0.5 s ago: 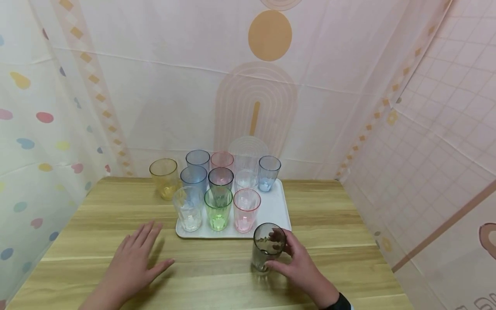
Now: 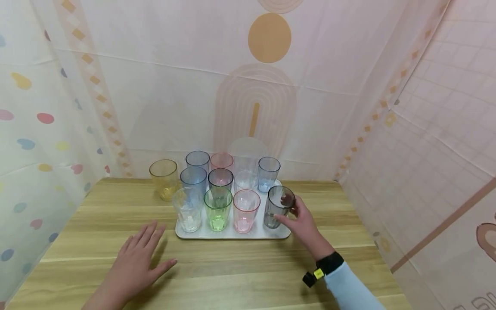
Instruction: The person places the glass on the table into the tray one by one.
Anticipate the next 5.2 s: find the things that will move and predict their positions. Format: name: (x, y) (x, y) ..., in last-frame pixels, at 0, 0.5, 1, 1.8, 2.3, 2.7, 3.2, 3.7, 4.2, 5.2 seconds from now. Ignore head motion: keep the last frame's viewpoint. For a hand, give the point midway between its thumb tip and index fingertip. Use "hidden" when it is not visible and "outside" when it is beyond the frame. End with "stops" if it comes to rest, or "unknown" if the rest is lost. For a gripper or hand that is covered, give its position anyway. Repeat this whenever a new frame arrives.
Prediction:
smoky gray glass: (277, 207) (272, 190) stops
yellow glass: (165, 179) (165, 179) (165, 179) (165, 179) (165, 179) (165, 179) (165, 178) (162, 183) (139, 212) (232, 259)
left hand: (162, 240) (161, 240) (162, 240) (157, 238) (155, 239) (126, 197) (146, 170) (150, 172) (127, 200) (222, 252)
right hand: (268, 203) (261, 187) (260, 188) (274, 222) (275, 246) (278, 247) (279, 248) (283, 248) (281, 246) (247, 249)

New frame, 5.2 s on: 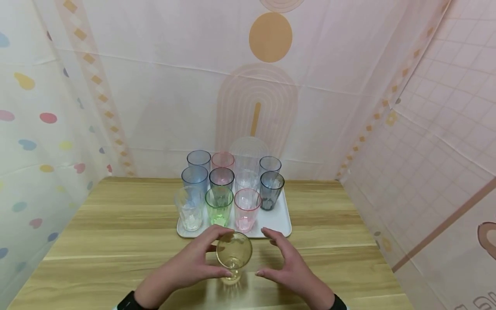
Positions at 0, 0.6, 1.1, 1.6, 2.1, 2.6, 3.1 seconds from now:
yellow glass: (233, 257) (245, 261) (253, 258) (268, 250) (277, 222) (275, 208) (275, 211)
left hand: (223, 251) (235, 254) (209, 246) (159, 238) (156, 237) stops
right hand: (248, 248) (237, 256) (244, 253) (259, 244) (268, 216) (267, 201) (266, 204)

